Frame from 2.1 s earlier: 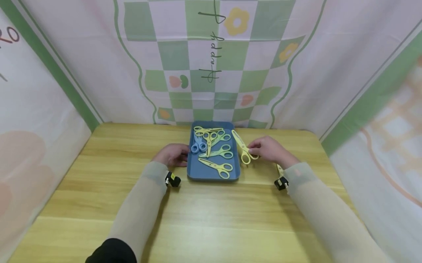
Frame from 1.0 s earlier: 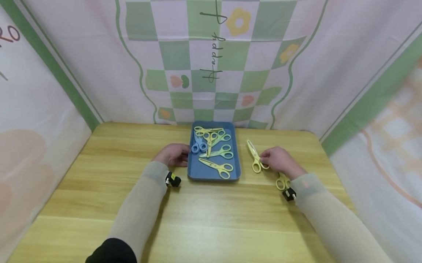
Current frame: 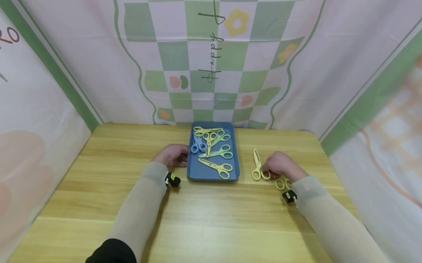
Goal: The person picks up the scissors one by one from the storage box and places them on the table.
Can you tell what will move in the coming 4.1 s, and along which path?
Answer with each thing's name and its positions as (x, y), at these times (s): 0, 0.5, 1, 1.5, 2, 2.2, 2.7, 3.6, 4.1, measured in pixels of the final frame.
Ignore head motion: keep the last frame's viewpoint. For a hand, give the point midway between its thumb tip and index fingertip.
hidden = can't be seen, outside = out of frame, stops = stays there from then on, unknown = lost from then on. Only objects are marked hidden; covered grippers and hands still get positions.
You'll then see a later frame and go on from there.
large yellow scissors: (259, 167) (260, 169) (261, 172) (262, 173) (263, 173) (264, 173) (266, 173) (266, 174) (261, 163)
right hand: (273, 172) (276, 174) (276, 175) (277, 176) (279, 176) (279, 176) (280, 176) (283, 174) (277, 165)

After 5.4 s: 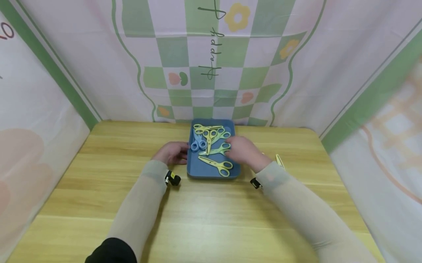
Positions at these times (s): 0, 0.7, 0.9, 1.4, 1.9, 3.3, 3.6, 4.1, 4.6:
right hand: (234, 146) (232, 160) (230, 162) (229, 164) (230, 164) (227, 162) (227, 163) (228, 164) (237, 162)

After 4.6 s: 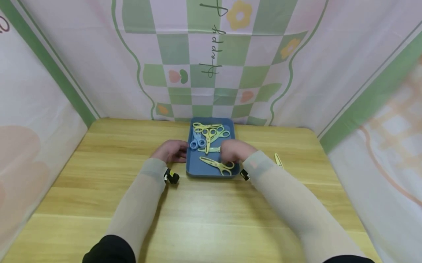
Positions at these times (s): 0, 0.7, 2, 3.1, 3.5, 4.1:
large yellow scissors: (218, 165) (220, 165) (235, 145) (253, 159) (250, 162) (248, 165)
right hand: (237, 161) (240, 161) (251, 151) (266, 163) (264, 167) (265, 173)

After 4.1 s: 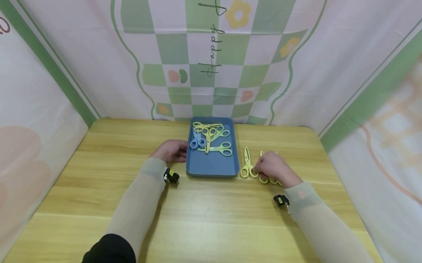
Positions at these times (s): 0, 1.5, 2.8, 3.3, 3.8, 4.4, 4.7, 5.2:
right hand: (265, 173) (265, 174) (265, 168) (262, 159) (249, 148) (234, 138) (231, 137) (227, 143)

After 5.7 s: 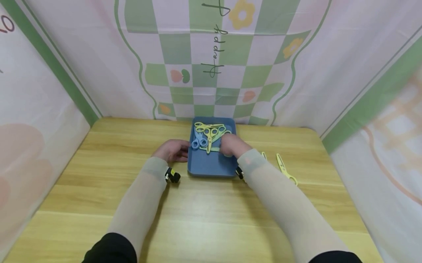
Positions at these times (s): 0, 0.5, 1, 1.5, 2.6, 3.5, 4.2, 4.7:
large green scissors: (217, 149) (218, 153) (217, 157) (218, 157) (220, 161) (221, 160) (222, 157) (228, 158)
right hand: (232, 149) (233, 152) (231, 159) (231, 159) (234, 162) (234, 154) (234, 148) (241, 150)

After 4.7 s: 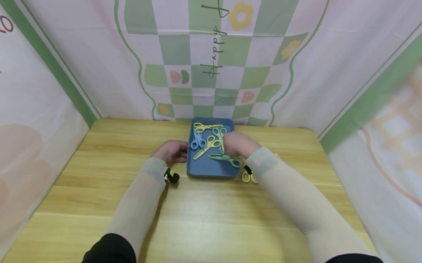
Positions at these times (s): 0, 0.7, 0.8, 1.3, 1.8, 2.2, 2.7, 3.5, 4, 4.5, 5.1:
large green scissors: (227, 158) (233, 158) (235, 158) (238, 161) (244, 165) (249, 172) (250, 184) (244, 198) stops
right hand: (240, 150) (252, 154) (252, 156) (251, 160) (258, 167) (263, 175) (263, 187) (257, 200) (256, 203) stops

